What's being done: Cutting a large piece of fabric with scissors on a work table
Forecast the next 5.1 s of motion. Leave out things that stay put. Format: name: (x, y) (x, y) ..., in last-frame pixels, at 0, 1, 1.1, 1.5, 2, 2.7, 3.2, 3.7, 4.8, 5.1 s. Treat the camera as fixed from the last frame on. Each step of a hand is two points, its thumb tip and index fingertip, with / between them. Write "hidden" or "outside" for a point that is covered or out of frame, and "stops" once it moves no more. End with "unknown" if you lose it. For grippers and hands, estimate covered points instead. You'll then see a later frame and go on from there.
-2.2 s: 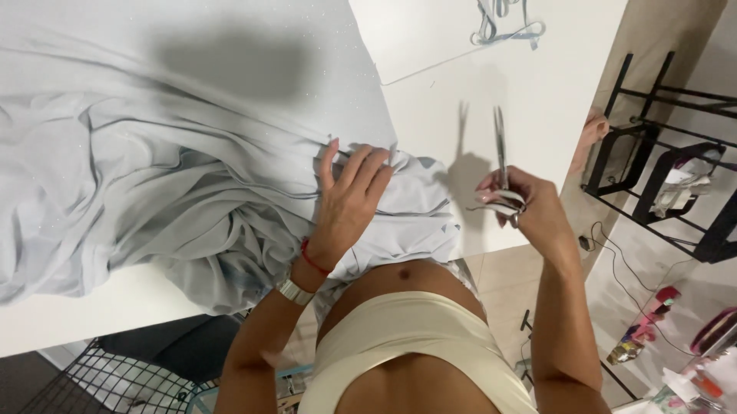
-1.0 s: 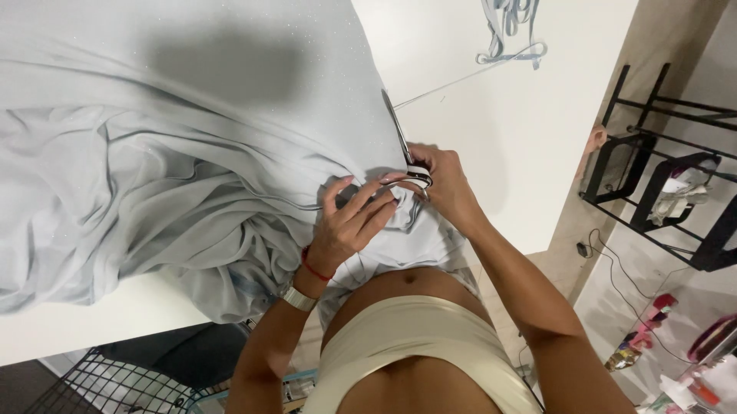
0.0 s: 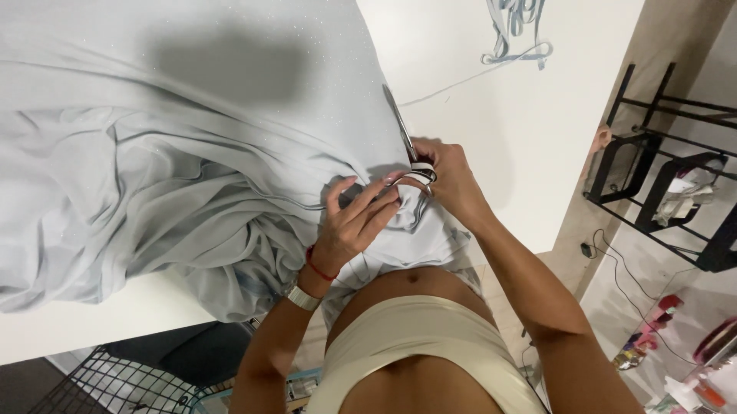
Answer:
metal scissors: (409, 146) (405, 140) (406, 140) (408, 140) (405, 133) (402, 134) (403, 134) (403, 134) (397, 127) (397, 128)
right hand: (388, 181)/(410, 173) (374, 177)/(400, 169) (372, 176)/(400, 170) (372, 176)/(401, 171) (370, 175)/(399, 167) (371, 176)/(397, 168) (370, 174)/(397, 170) (370, 173)/(395, 170) (364, 172)/(390, 164) (357, 168)/(385, 161)

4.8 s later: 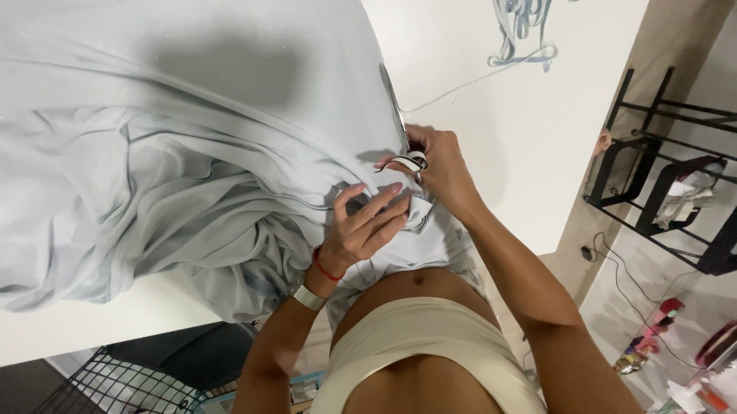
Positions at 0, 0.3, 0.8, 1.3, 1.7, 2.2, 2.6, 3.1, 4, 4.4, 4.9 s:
metal scissors: (404, 129) (405, 129) (400, 120) (401, 119) (406, 121) (559, 123) (464, 160) (402, 120) (397, 107) (399, 111) (396, 104)
large light gray-blue fabric: (214, 159) (215, 159) (214, 159) (213, 159) (212, 159) (208, 155) (196, 141) (187, 124) stops
left hand: (406, 217)/(408, 216) (406, 215)/(407, 217) (404, 216)/(408, 217) (405, 218)/(411, 216) (405, 217)/(411, 214) (413, 178)/(401, 151) (381, 131)/(374, 127) (384, 134)/(385, 135) (379, 134)/(386, 136) stops
right hand: (371, 173)/(397, 165) (365, 169)/(392, 162) (365, 161)/(391, 155) (362, 159)/(385, 151) (375, 163)/(395, 154) (527, 140)/(546, 143) (438, 189)/(449, 179) (373, 155)/(399, 151) (362, 144)/(398, 142) (371, 144)/(406, 146) (372, 142)/(406, 138)

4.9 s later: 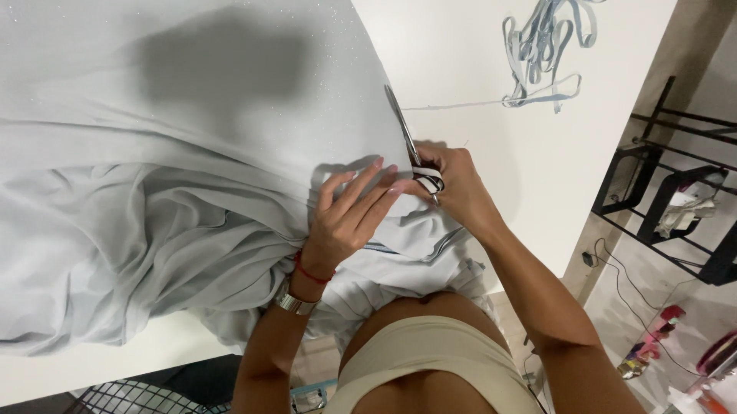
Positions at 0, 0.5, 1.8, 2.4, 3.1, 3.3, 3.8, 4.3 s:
metal scissors: (411, 149) (412, 150) (407, 134) (405, 127) (402, 119) (405, 121) (400, 113) (401, 115)
left hand: (393, 182)/(402, 186) (394, 183)/(401, 187) (392, 191)/(401, 189) stops
right hand: (387, 187)/(421, 182) (388, 187)/(422, 189) (372, 170)/(412, 168) (372, 165)/(412, 163) (374, 156)/(411, 156) (377, 160)/(413, 161) (372, 155)/(410, 153) (372, 157)/(409, 160)

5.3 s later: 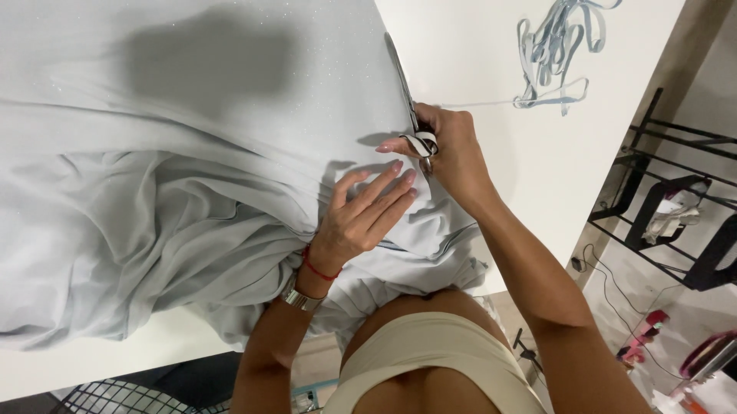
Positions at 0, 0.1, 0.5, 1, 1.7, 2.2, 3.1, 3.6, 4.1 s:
metal scissors: (411, 108) (411, 107) (407, 102) (408, 102) (404, 90) (404, 91) (571, 97) (548, 227) (544, 232)
large light gray-blue fabric: (215, 175) (215, 174) (215, 175) (214, 174) (214, 173) (213, 173) (195, 167) (165, 136) (165, 136)
tangle of long fabric strips: (556, 54) (556, 54) (556, 54) (556, 54) (556, 54) (556, 54) (556, 54) (556, 54) (582, 94)
left hand: (410, 192)/(422, 188) (410, 190)/(423, 188) (410, 193)/(422, 189) (409, 193)/(423, 189) (414, 196)/(424, 195) (411, 196)/(426, 192) (417, 190)/(416, 190) (536, 124)/(529, 56) (569, 106)/(592, 106)
right hand: (383, 148)/(420, 149) (382, 151)/(419, 153) (376, 141)/(416, 141) (378, 144)/(415, 146) (390, 124)/(413, 121) (390, 132)/(409, 123) (527, 95)/(537, 103) (529, 248)/(559, 222) (537, 254)/(556, 232)

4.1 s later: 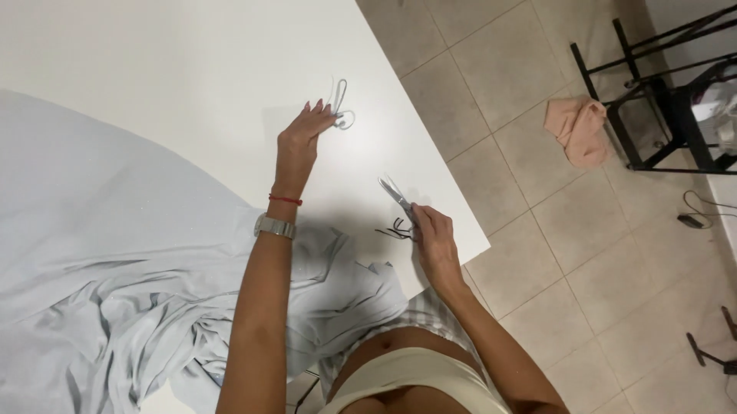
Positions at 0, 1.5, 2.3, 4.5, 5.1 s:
metal scissors: (405, 212) hidden hidden hidden (511, 296)
tangle of long fabric strips: (339, 110) outside outside hidden hidden
left hand: (326, 124)/(339, 115) outside outside outside outside
right hand: (417, 232)/(414, 206) outside outside outside (534, 323)/(522, 315)

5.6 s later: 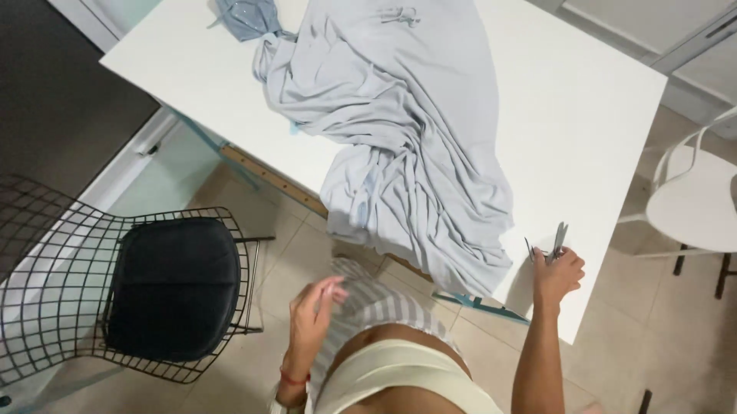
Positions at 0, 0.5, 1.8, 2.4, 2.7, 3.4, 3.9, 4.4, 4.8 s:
metal scissors: (553, 247) (544, 252) outside outside outside outside outside outside outside
small fabric scraps: (398, 16) (398, 16) outside outside outside outside hidden hidden hidden
left hand: (330, 290)/(341, 279) (381, 35)/(383, 20) outside outside outside outside outside outside outside
right hand: (536, 250)/(563, 251) (549, 258)/(551, 258) outside outside outside outside outside outside outside

